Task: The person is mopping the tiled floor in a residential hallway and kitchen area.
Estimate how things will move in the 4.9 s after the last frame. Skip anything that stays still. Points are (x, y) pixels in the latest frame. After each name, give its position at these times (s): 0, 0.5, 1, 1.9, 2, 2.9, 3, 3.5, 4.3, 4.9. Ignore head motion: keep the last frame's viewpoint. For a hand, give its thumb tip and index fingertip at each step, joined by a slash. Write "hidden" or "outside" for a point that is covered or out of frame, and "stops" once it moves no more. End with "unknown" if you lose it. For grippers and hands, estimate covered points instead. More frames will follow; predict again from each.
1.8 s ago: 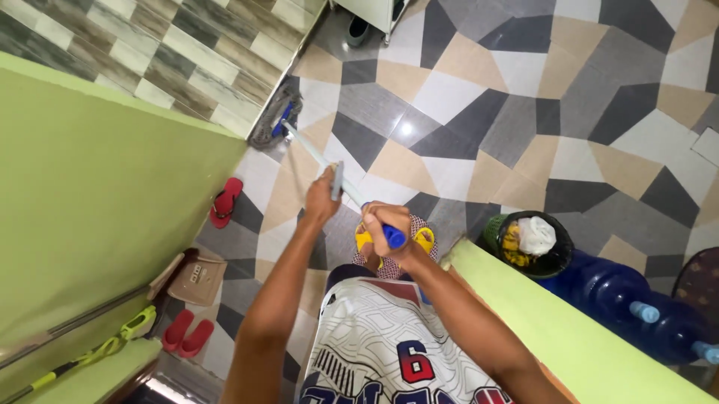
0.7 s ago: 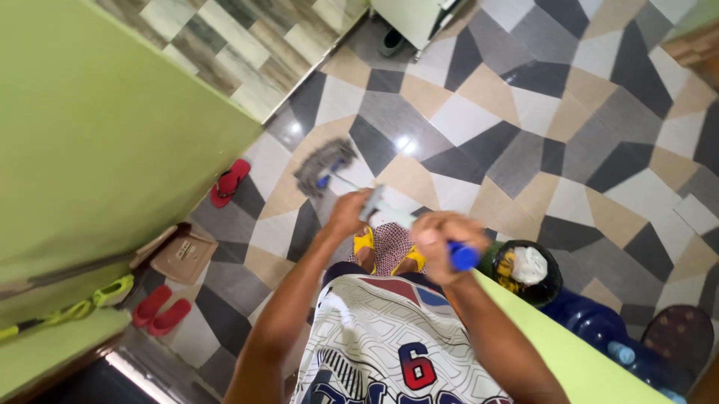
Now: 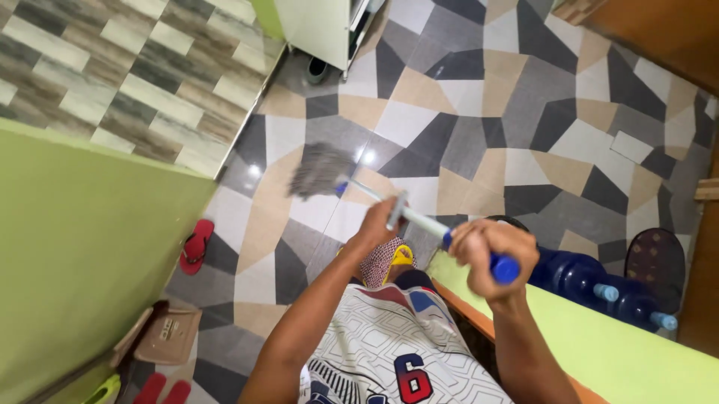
mop with grey head and blue grip: (380, 200) (416, 101) outside outside outside outside outside outside outside outside
clear green spray bottle with grey trigger: (394, 213) (400, 142) (393, 79) outside outside outside outside outside outside outside
left hand: (397, 216)/(402, 204) (411, 151)/(415, 132) (408, 73)/(407, 58) outside outside outside outside outside outside outside
right hand: (477, 233)/(470, 260) (446, 144)/(451, 163) outside/(461, 8) outside outside outside outside outside outside outside

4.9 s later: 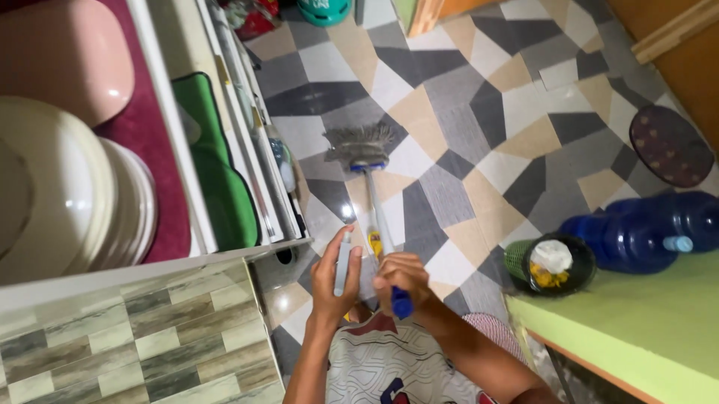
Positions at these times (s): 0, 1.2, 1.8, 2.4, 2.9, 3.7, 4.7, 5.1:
mop with grey head and blue grip: (376, 211) (347, 204) (360, 243) (360, 266) outside outside outside outside
clear green spray bottle with grey trigger: (343, 266) (322, 302) (352, 298) (354, 358) outside outside outside outside
left hand: (359, 251)/(350, 225) (332, 290)/(322, 266) (359, 278)/(337, 260) (353, 341)/(323, 340) outside outside outside outside
right hand: (379, 270)/(391, 287) (342, 199)/(362, 211) (332, 217)/(348, 225) (349, 290)/(350, 285) outside outside outside outside

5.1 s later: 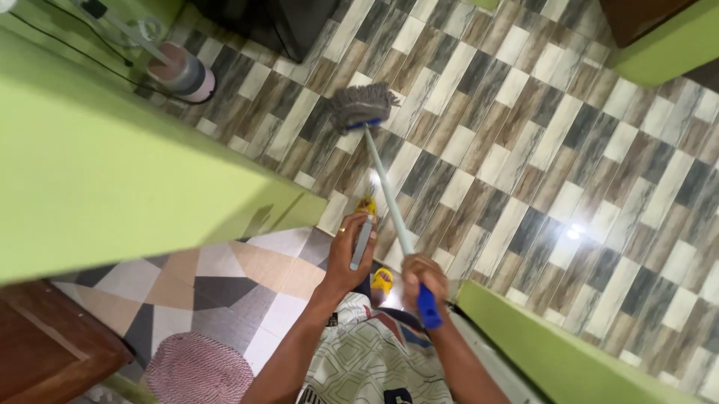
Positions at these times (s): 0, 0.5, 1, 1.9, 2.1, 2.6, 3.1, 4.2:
mop with grey head and blue grip: (385, 189) (401, 22) outside outside (417, 20) outside outside (279, 60)
clear green spray bottle with grey trigger: (361, 244) (375, 100) (374, 83) (414, 28) (404, 59) (310, 63) (334, 75) (321, 131)
left hand: (372, 234)/(371, 220) (383, 95)/(383, 74) (386, 75)/(374, 59) (426, 19)/(403, 3) (414, 55)/(393, 33) (317, 53)/(299, 39) (339, 75)/(317, 56) (326, 121)/(301, 111)
right hand: (406, 274)/(414, 280) (443, 73)/(440, 86) outside/(461, 22) outside outside (327, 19)/(338, 29) (362, 9)/(383, 11) (329, 90)/(343, 103)

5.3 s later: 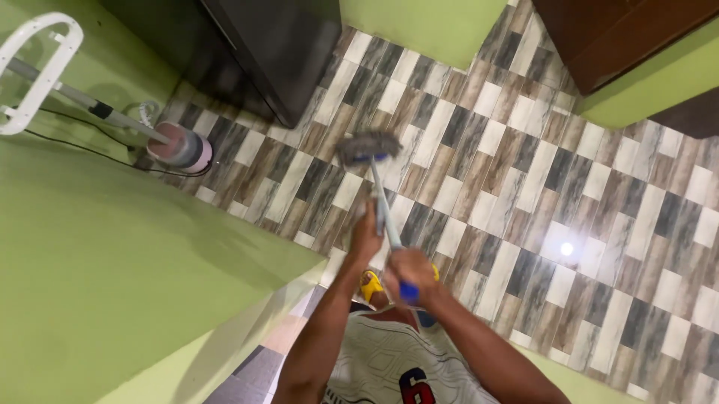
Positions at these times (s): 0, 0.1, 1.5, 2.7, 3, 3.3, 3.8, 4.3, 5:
mop with grey head and blue grip: (382, 202) (384, 187) (413, 158) (450, 176) (460, 183) (478, 184) (473, 173) (461, 173) (478, 187)
clear green spray bottle with grey trigger: (376, 218) (366, 215) (418, 208) (467, 266) (530, 289) (564, 291) (518, 275) (492, 274) (552, 307)
left hand: (385, 226)/(379, 198) (379, 215)/(368, 195) (434, 205)/(429, 169) (466, 230)/(487, 202) (479, 242)/(509, 216) (510, 240)/(540, 213) (496, 220)/(532, 190) (482, 223)/(516, 193) (508, 242)/(541, 215)
right hand: (387, 261)/(399, 273) (391, 231)/(394, 238) (415, 259)/(450, 190) (467, 243)/(476, 247) (542, 264)/(554, 275) (582, 268)/(599, 279) (514, 250)/(529, 251) (487, 252)/(507, 246) (570, 283)/(581, 294)

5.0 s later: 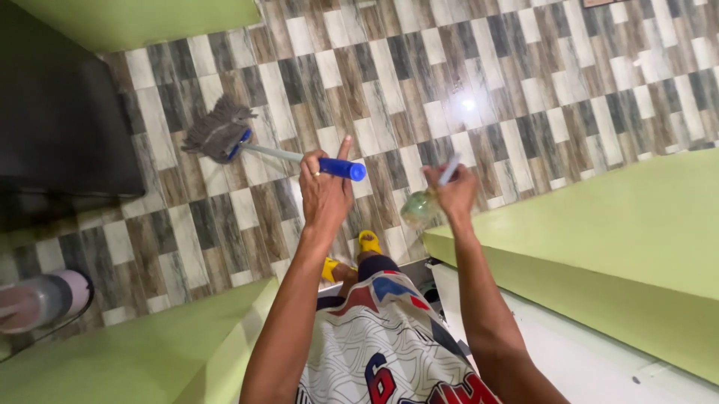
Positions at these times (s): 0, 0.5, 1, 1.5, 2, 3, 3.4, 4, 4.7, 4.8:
mop with grey head and blue grip: (281, 155) (278, 174) (294, 194) (252, 241) (247, 299) outside (305, 320) (217, 101) (309, 279) (324, 300)
clear green spray bottle with grey trigger: (428, 198) (364, 236) (382, 218) (324, 275) (336, 315) (361, 396) (312, 294) (233, 209) (324, 267) (341, 285)
left hand: (348, 179)/(349, 140) (320, 209)/(316, 179) (389, 259)/(341, 203) (310, 276)/(302, 269) (304, 322)/(289, 306) (370, 393)/(361, 386) (319, 307)/(316, 294) (237, 197)/(245, 203) (326, 270)/(327, 251) (350, 285)/(352, 272)
right hand: (425, 170)/(443, 169) (351, 236)/(360, 216) (354, 221)/(382, 184) (327, 322)/(359, 270) (279, 346)/(282, 326) outside outside (243, 132)/(249, 145) (342, 360)/(354, 374) (370, 376)/(372, 393)

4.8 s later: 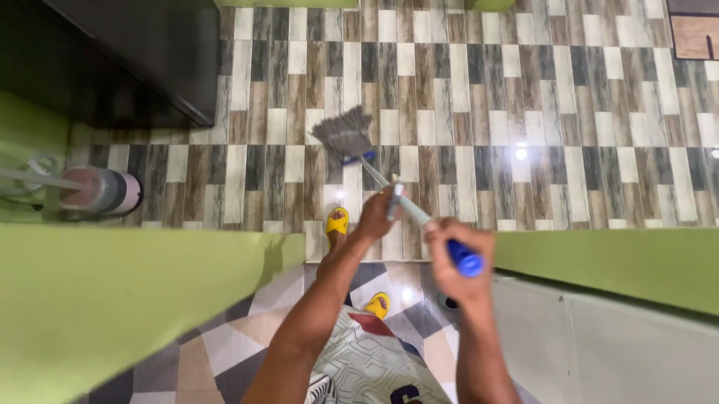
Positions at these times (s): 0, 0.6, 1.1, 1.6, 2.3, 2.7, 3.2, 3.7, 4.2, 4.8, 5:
mop with grey head and blue grip: (384, 185) (444, 246) (383, 79) outside (431, 207) (455, 227) (407, 112) outside (423, 94) (482, 268) (492, 286)
clear green spray bottle with grey trigger: (392, 203) (417, 237) (372, 145) (349, 108) (411, 203) (425, 225) (384, 147) (351, 118) (395, 146) (449, 255) (453, 261)
left hand: (402, 206)/(407, 193) (427, 246)/(425, 235) (374, 150)/(375, 135) (358, 99)/(357, 89) (420, 208)/(424, 196) (438, 232)/(431, 225) (396, 144)/(397, 137) (363, 108)/(362, 101) (396, 152)/(401, 117) (462, 265)/(457, 263) (468, 274)/(455, 269)
right hand: (431, 228)/(429, 247) (518, 238)/(504, 267) (411, 118)/(402, 128) (381, 36)/(380, 48) (464, 197)/(462, 224) (515, 196)/(511, 227) (435, 130)/(430, 152) (393, 23)/(396, 39) (437, 131)/(443, 149) (527, 245)/(537, 289) (561, 265)/(561, 297)

